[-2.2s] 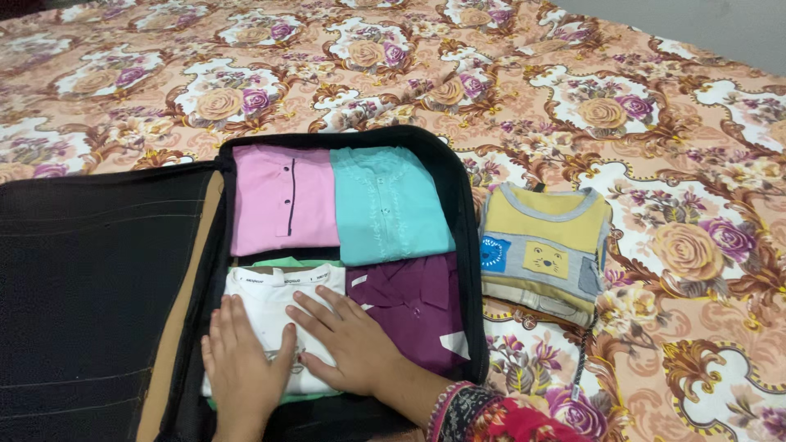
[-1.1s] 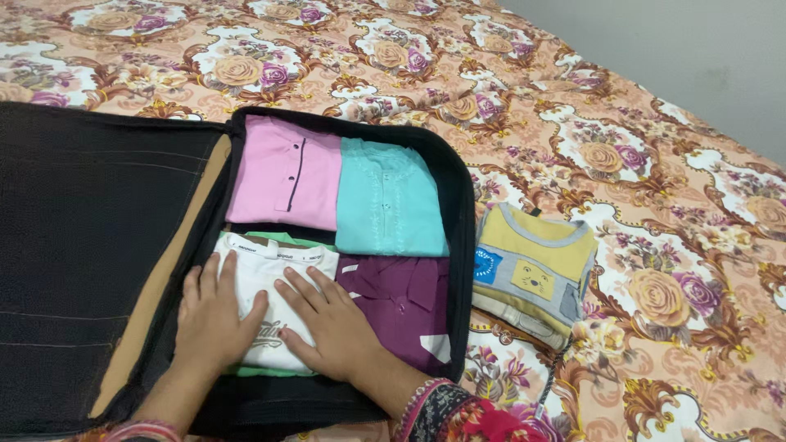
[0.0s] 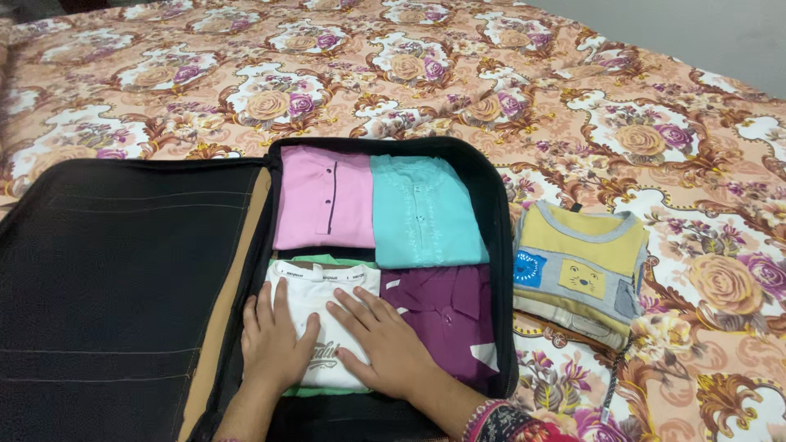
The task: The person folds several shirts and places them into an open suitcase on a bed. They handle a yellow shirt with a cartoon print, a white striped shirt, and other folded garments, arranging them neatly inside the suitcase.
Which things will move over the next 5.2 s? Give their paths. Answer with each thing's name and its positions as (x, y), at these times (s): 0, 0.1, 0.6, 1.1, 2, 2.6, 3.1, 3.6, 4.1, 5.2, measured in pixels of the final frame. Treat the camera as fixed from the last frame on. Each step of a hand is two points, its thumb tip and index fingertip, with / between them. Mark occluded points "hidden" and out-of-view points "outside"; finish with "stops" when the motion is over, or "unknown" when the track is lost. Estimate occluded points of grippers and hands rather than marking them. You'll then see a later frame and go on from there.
left hand: (317, 319)/(279, 281) (316, 319)/(279, 281) (314, 318)/(277, 281) (316, 320)/(281, 281) (316, 318)/(281, 278) (318, 316)/(281, 280) (324, 318)/(278, 284) (332, 316)/(278, 285) (328, 330)/(278, 278) (503, 205)/(507, 186)
right hand: (339, 352)/(330, 303) (339, 351)/(330, 302) (338, 350)/(329, 302) (322, 343)/(308, 301) (298, 342)/(293, 293) (329, 298)/(325, 259) (323, 338)/(315, 291) (327, 352)/(322, 298) (307, 318)/(317, 282) (550, 185)/(531, 171)

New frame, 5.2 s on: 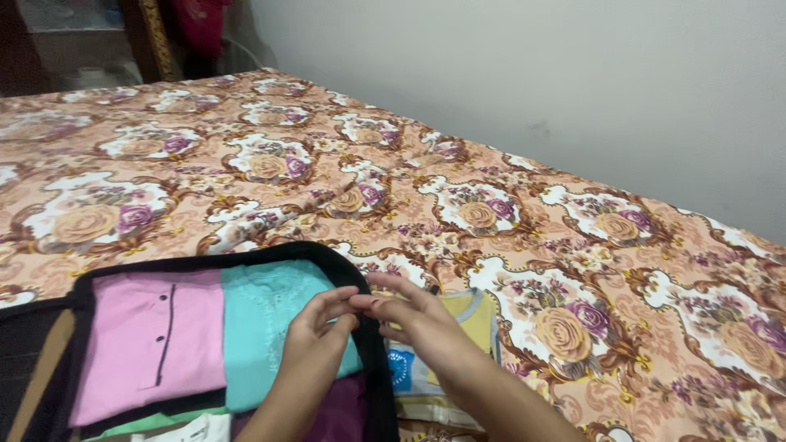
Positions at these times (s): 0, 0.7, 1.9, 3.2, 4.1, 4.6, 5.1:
yellow and grey cartoon-print shirt: (457, 325) (457, 325) (455, 324) (459, 306) (456, 307) (454, 291) (399, 305)
left hand: (352, 315)/(354, 292) (441, 351)/(439, 333) (431, 377)/(394, 340) (430, 375)/(393, 339) (429, 358)/(390, 346) (399, 326)/(391, 318) (350, 287)/(392, 276)
right hand: (380, 301)/(367, 281) (464, 328)/(459, 301) (456, 375)/(463, 296) (472, 313)/(478, 296) (458, 341)/(446, 297) (461, 287)/(450, 273) (429, 333)/(407, 275)

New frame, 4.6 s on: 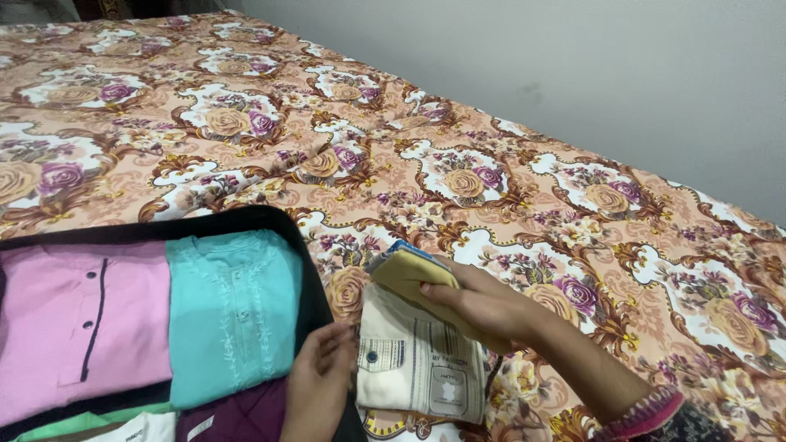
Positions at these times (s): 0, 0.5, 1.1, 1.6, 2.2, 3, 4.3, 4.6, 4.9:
yellow and grey cartoon-print shirt: (426, 285) (356, 308) (248, 250) outside hidden hidden hidden hidden hidden
left hand: (353, 334)/(349, 318) (281, 295)/(342, 277) (88, 221)/(212, 171) unknown
right hand: (426, 293)/(417, 270) (374, 366)/(348, 288) (276, 377)/(313, 198) (241, 271)/(242, 275) unknown

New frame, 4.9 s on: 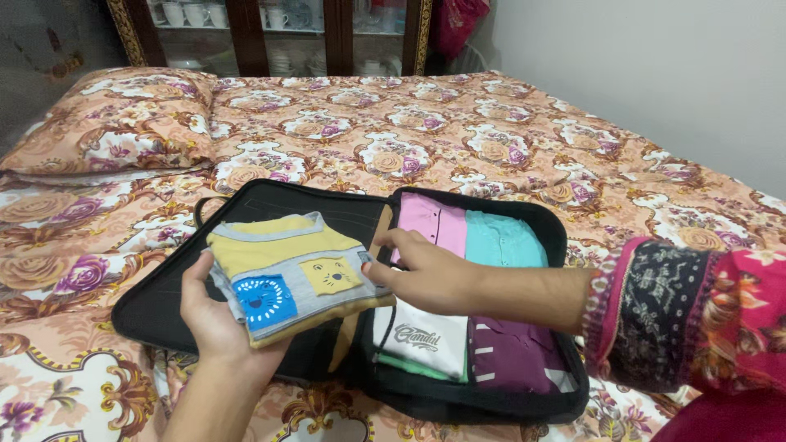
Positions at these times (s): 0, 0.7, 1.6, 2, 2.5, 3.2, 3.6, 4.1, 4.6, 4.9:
yellow and grey cartoon-print shirt: (295, 274) (280, 266) (306, 267) (321, 274) (353, 285) (375, 288) (373, 276) (364, 286) (361, 232) (354, 236)
left hand: (206, 250)/(265, 225) (195, 243)/(243, 210) (233, 241)/(296, 215) (240, 248)/(320, 236) (289, 239)/(356, 230) (290, 241)/(361, 223) (281, 236)/(348, 222) (285, 241)/(304, 242) (293, 234)/(323, 226) (326, 231)/(327, 219)
right hand: (365, 268)/(378, 247) (363, 290)/(372, 259) (349, 273)/(366, 237) (342, 294)/(353, 238) (325, 232)/(340, 204) (341, 268)/(340, 243) (368, 226)/(354, 244) (367, 224)/(358, 255) (395, 175)/(367, 205) (392, 192)/(382, 195)

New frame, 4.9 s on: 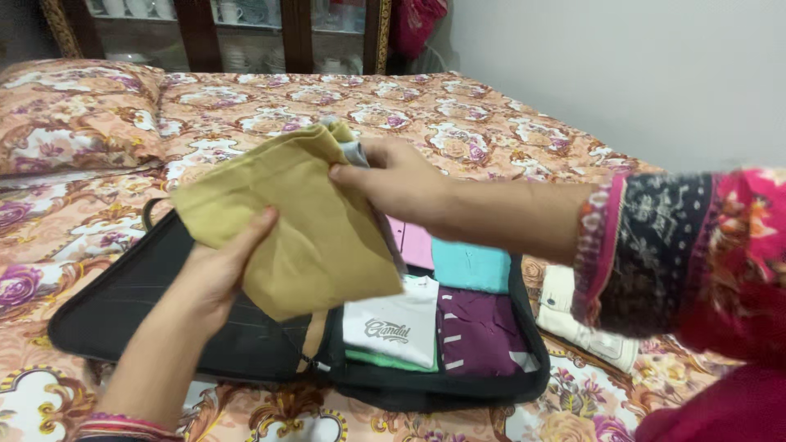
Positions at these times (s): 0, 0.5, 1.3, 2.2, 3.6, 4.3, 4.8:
yellow and grey cartoon-print shirt: (298, 221) (229, 177) (254, 179) (243, 205) (236, 196) (231, 206) (208, 223)
left hand: (267, 217)/(270, 206) (195, 175)/(190, 166) (249, 250)/(230, 236) (226, 225)/(252, 231) (224, 215)/(209, 212) (214, 196)/(228, 188) (175, 202)/(195, 192)
right hand: (334, 171)/(326, 176) (303, 126)/(278, 113) (273, 124)/(264, 127) (260, 138)/(254, 135) (293, 152)/(281, 144) (284, 156)/(273, 149) (246, 150)/(251, 155)

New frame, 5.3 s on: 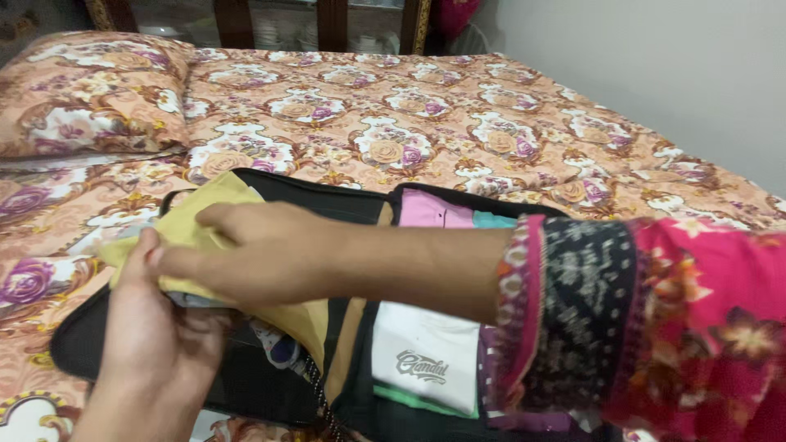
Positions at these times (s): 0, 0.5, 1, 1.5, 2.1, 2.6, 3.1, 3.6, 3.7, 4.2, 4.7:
yellow and grey cartoon-print shirt: (233, 246) (211, 226) (197, 223) (181, 220) (184, 228) (237, 225) (255, 237) (264, 236) (268, 231) (332, 231) (318, 243)
left hand: (166, 216)/(212, 210) (3, 220)/(214, 158) outside/(192, 170) outside/(172, 161) outside/(166, 181) (2, 231)/(208, 170) (44, 231)/(230, 182) (57, 237)/(261, 166) (74, 246)/(259, 167) (213, 242)/(232, 211) (237, 245)/(265, 227)
right hand: (153, 265)/(213, 217) (211, 317)/(215, 205) (197, 309)/(210, 218) (179, 276)/(191, 227) (184, 303)/(186, 230) (239, 273)/(212, 205) (252, 275)/(235, 210) (273, 270)/(240, 202) (270, 267)/(250, 208) (344, 186)/(326, 171) (346, 172)/(330, 169)

